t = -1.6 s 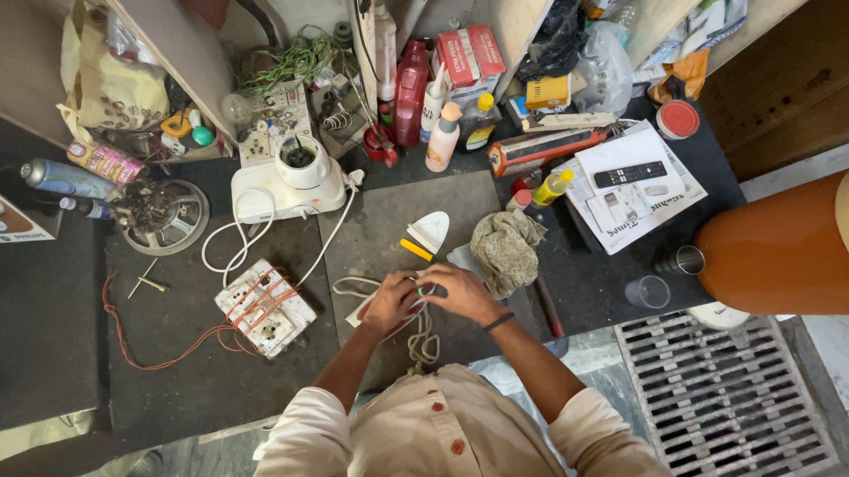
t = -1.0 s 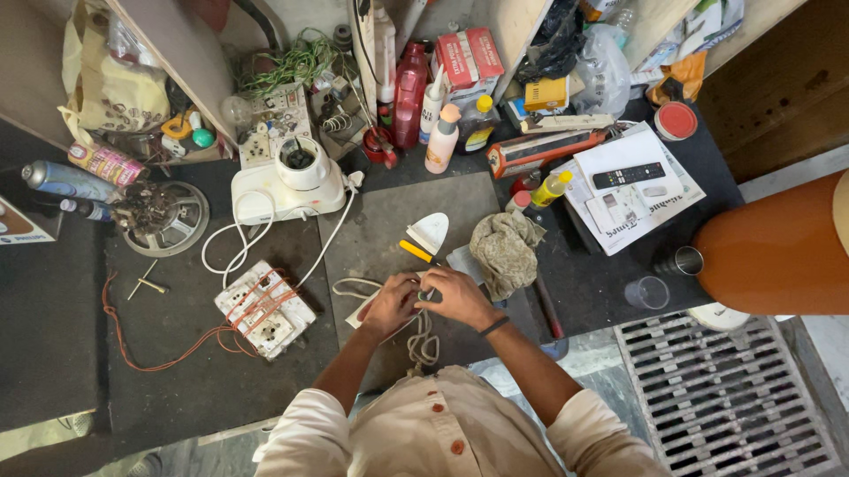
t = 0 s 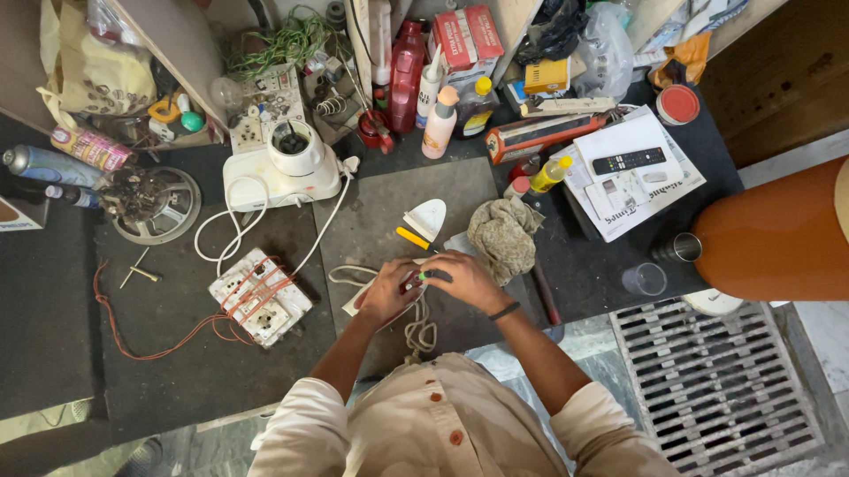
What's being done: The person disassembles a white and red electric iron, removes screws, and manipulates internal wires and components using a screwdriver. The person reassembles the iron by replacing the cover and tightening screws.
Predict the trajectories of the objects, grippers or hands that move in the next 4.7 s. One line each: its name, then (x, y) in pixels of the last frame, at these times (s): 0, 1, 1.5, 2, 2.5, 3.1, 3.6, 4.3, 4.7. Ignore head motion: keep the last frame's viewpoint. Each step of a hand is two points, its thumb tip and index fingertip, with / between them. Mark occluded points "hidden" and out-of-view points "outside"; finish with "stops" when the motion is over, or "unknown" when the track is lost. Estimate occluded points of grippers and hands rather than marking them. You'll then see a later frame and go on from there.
white and red electric iron: (389, 290) (391, 293) (388, 293) (387, 289) (377, 288) (368, 291) (370, 293) (407, 288) (393, 295)
green-handled screwdriver: (421, 277) (446, 245) (455, 244) (462, 240) (425, 261) (410, 268) (411, 272) (452, 261) (456, 264)
left hand: (418, 293)/(418, 268) (412, 280)/(409, 274) (420, 287)/(407, 269) (393, 285)/(382, 262) (365, 289)/(365, 263) (369, 284)/(365, 264) (366, 284)/(363, 267) (407, 298)/(399, 262) (412, 303)/(411, 271)
right hand: (426, 282)/(424, 270) (468, 236)/(464, 224) (477, 227)/(473, 218) (448, 241)/(449, 229) (412, 263)/(405, 254) (394, 273)/(392, 251) (394, 277)/(387, 254) (438, 262)/(433, 248) (446, 262)/(443, 256)

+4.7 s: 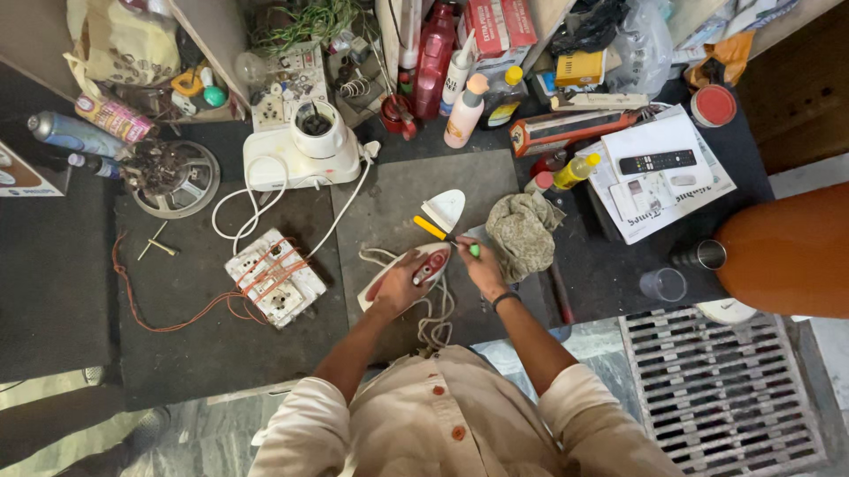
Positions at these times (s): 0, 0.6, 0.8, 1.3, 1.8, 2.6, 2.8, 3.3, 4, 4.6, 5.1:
green-handled screwdriver: (471, 248) (475, 258) (465, 263) (454, 270) (445, 273) (438, 275) (436, 275) (433, 281) (442, 269) stops
left hand: (425, 285)/(425, 253) (421, 291)/(425, 259) (425, 295)/(428, 263) (425, 297)/(429, 264) (431, 290)/(432, 270) (428, 288)/(430, 269) (428, 288)/(431, 271) (427, 285)/(433, 272) (437, 288)/(419, 240) (444, 273)/(444, 267) (444, 274)/(447, 265)
right hand: (460, 246)/(457, 239) (461, 250)/(457, 255) (451, 258)/(454, 259) (436, 270)/(442, 267) (427, 279)/(433, 271) (420, 283)/(428, 272) (419, 283)/(426, 273) (413, 284)/(423, 277) (426, 265)/(431, 267) (437, 281)/(435, 259) (445, 273)/(442, 258)

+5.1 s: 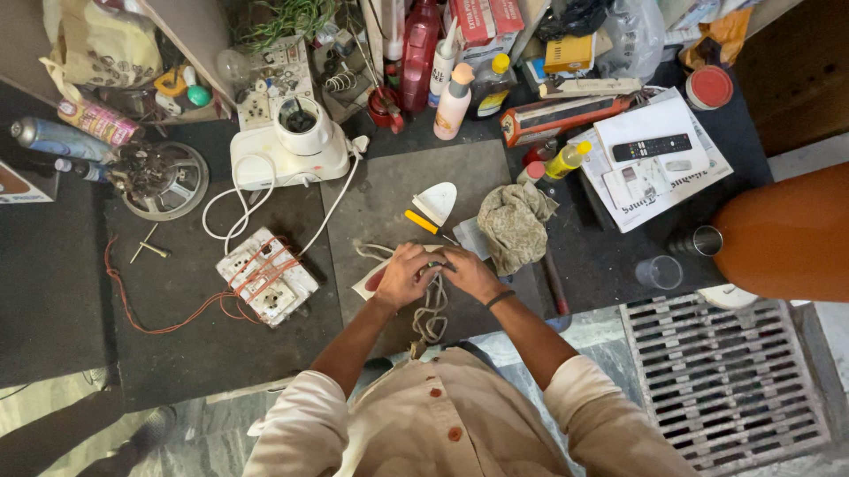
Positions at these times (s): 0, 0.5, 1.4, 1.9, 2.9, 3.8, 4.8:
left hand: (439, 270)/(441, 261) (435, 264)/(434, 251) (412, 287)/(407, 263) stops
right hand: (440, 268)/(437, 253) (435, 264)/(438, 249) (425, 269)/(426, 269) (419, 275)/(421, 273) (427, 273)/(430, 272) (429, 268)/(437, 265) (430, 264)/(428, 266)

